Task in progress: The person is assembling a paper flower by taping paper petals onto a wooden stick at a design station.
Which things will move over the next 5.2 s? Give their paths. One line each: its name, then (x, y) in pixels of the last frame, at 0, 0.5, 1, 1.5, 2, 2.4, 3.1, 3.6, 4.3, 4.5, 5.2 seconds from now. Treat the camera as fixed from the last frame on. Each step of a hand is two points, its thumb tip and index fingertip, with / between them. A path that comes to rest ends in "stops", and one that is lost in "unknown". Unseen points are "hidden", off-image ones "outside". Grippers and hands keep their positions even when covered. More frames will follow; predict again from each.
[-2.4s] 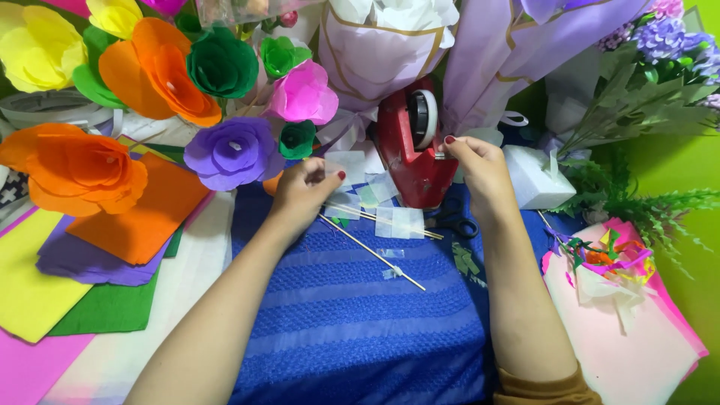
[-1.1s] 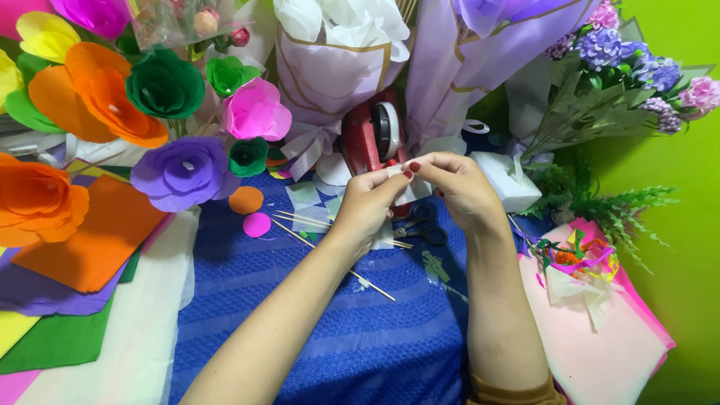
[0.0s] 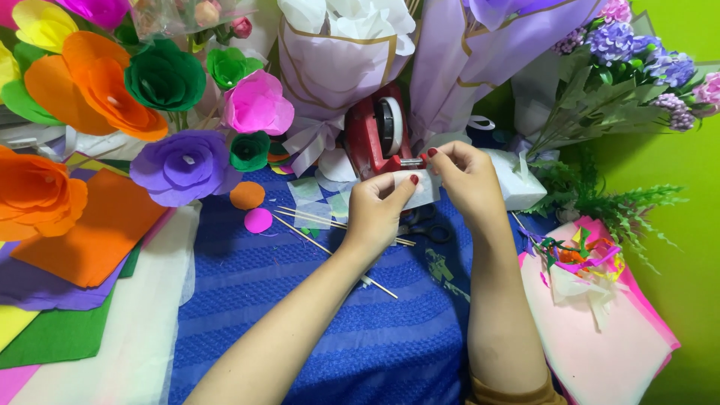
white paper square: (417, 189) (417, 189) (414, 186) (416, 195) (415, 197) (413, 195) (415, 198) (423, 205) (418, 201) (417, 206) (422, 191)
left hand: (420, 177)/(421, 173) (418, 179)/(421, 175) (418, 178)/(422, 174) (414, 189)/(417, 184) (408, 191)/(411, 189) (406, 190)/(410, 189) (410, 191)/(413, 191) (419, 198)/(422, 196) (399, 195)/(410, 175) (411, 194)/(407, 192) (410, 188)/(411, 182)
right hand: (431, 155)/(426, 160) (420, 159)/(422, 180) (421, 177)/(421, 183) (417, 180)/(417, 186) (407, 175)/(411, 187) (406, 175)/(413, 190) (404, 170)/(418, 188) (418, 201)/(412, 201) (416, 192)/(415, 152) (416, 183)/(420, 154) (416, 150)/(414, 158)

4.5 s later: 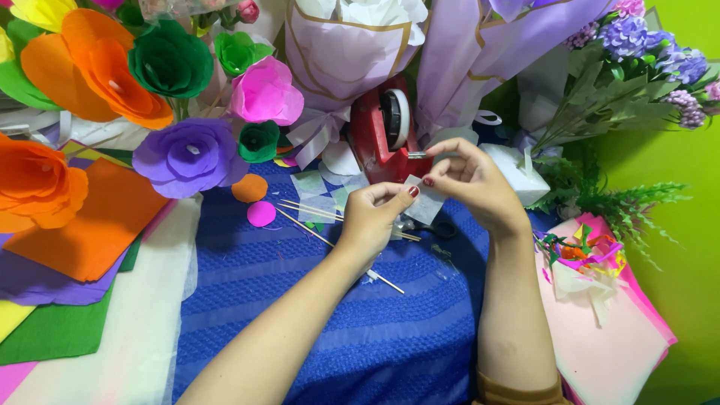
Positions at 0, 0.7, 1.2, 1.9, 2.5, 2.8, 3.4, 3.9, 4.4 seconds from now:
white paper square: (424, 200) (429, 185) (428, 179) (428, 185) (438, 184) (435, 195) (427, 198) (421, 184) (359, 143)
thin wooden stick: (338, 249) (338, 249) (338, 249) (338, 249) (338, 249) (338, 249) (338, 249) (338, 249) (352, 258)
left hand: (418, 188)/(414, 185) (417, 181)/(418, 176) (419, 171)/(419, 163) (426, 168)/(427, 166) (435, 173)/(437, 170) (430, 181)/(432, 180) (419, 186)/(422, 185) (415, 178)/(413, 175) (355, 130)/(353, 126)
right hand: (424, 177)/(428, 147) (424, 143)/(421, 151) (423, 153)/(423, 160) (440, 140)/(431, 163) (434, 163)/(427, 176) (429, 171)/(425, 177) (415, 166)/(417, 178) (428, 163)/(423, 144) (352, 247)/(352, 243)

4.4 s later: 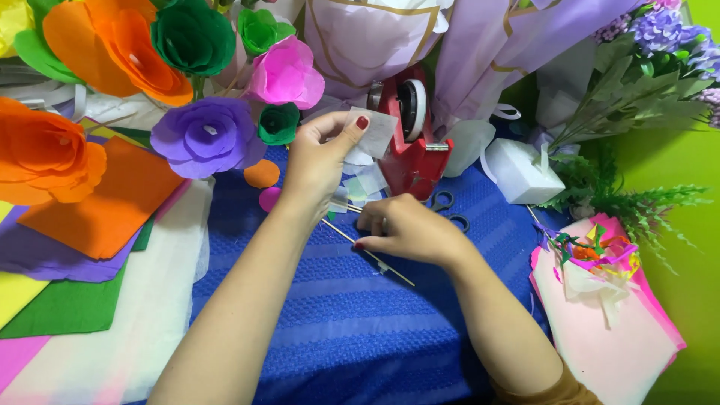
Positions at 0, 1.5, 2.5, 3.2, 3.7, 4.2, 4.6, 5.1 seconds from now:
white paper square: (375, 132) (365, 161) (318, 152) (318, 154) (317, 155) (319, 159) stops
thin wooden stick: (362, 249) (424, 149) (396, 182) (392, 186) (391, 189) (392, 192) stops
left hand: (372, 118)/(369, 114) (355, 179)/(354, 151) (304, 156)/(316, 148) (303, 162)/(315, 148) (301, 161)/(314, 148) (304, 161)/(317, 150) stops
right hand: (362, 237)/(362, 233) (380, 173)/(392, 149) (381, 182)/(382, 185) (378, 187)/(378, 187) (386, 187)/(375, 186) (384, 188)/(373, 189) (389, 187)/(375, 191) (379, 199)/(368, 195)

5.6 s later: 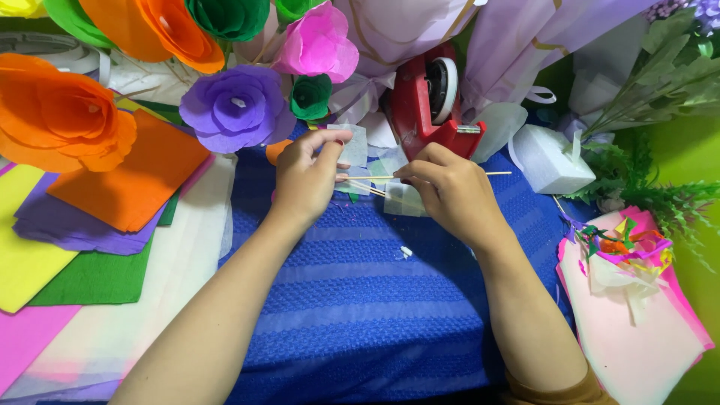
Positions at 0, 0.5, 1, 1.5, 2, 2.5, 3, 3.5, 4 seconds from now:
white paper square: (350, 144) (350, 147) (351, 149) (354, 152) (355, 154) (358, 154) (359, 160) (363, 161) (358, 143)
left hand: (336, 147)/(350, 136) (340, 142)/(349, 136) (344, 138)/(351, 138) (352, 144)/(357, 143) (352, 145)/(356, 143) (353, 146)/(357, 145) (358, 145)/(361, 150) (352, 158)/(363, 148) (345, 161)/(360, 130)

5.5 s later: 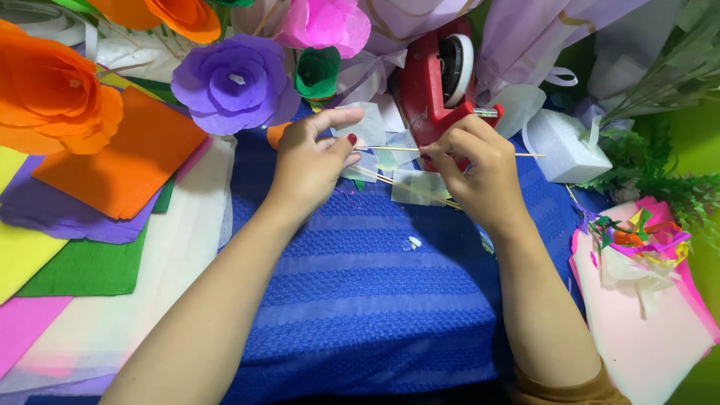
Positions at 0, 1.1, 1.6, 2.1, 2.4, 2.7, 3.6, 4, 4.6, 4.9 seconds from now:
white paper square: (361, 125) (359, 122) (400, 150) (416, 143) (406, 137) (376, 110) (386, 130) (391, 129) (379, 120) (381, 120)
thin wooden stick: (449, 152) (456, 153) (423, 143) (441, 134) (445, 126) (453, 155) (462, 154) (461, 157) (457, 161) (449, 169)
left hand: (352, 134)/(360, 112) (357, 138)/(361, 112) (395, 169)/(405, 139) (408, 175)/(419, 135) (397, 155)/(390, 112) (376, 136)/(381, 122) (379, 150)/(389, 124) (388, 145)/(387, 126) (375, 134)/(347, 96) (372, 133)/(345, 101)
right hand: (433, 148)/(430, 149) (437, 146)/(434, 146) (406, 156)/(403, 158) (418, 150)/(424, 156) (427, 138)/(424, 135) (421, 144)/(415, 138) (425, 148)/(422, 146) (422, 151)/(417, 150) (421, 148)/(409, 144) (420, 154)/(404, 147)

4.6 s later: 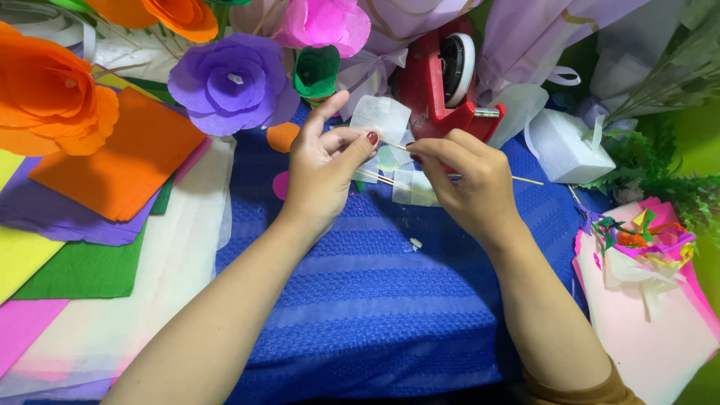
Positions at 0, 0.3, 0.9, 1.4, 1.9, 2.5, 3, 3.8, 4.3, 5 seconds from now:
white paper square: (379, 120) (381, 120) (376, 122) (376, 120) (372, 129) (361, 129) (358, 134) (355, 134) (350, 136) (358, 137)
thin wooden stick: (458, 162) (450, 170) (422, 182) (428, 181) (422, 185) (417, 177) (417, 187) (413, 188) (406, 189) (415, 185)
left hand: (375, 135)/(347, 97) (372, 133)/(345, 102) (369, 128)/(354, 112) (371, 129)/(356, 114) (371, 130)/(364, 123) (360, 126)/(360, 136) (365, 127)/(369, 134) (363, 129)/(367, 137) (359, 128)/(363, 137) (373, 133)/(372, 137)
right hand: (421, 148)/(409, 145) (421, 154)/(405, 148) (407, 161)/(387, 161) (403, 158)/(395, 158) (399, 162)/(383, 163) (396, 160)/(392, 162) (399, 162)/(385, 168) (399, 166)/(386, 171) (388, 167)/(380, 165) (392, 165)/(381, 179)

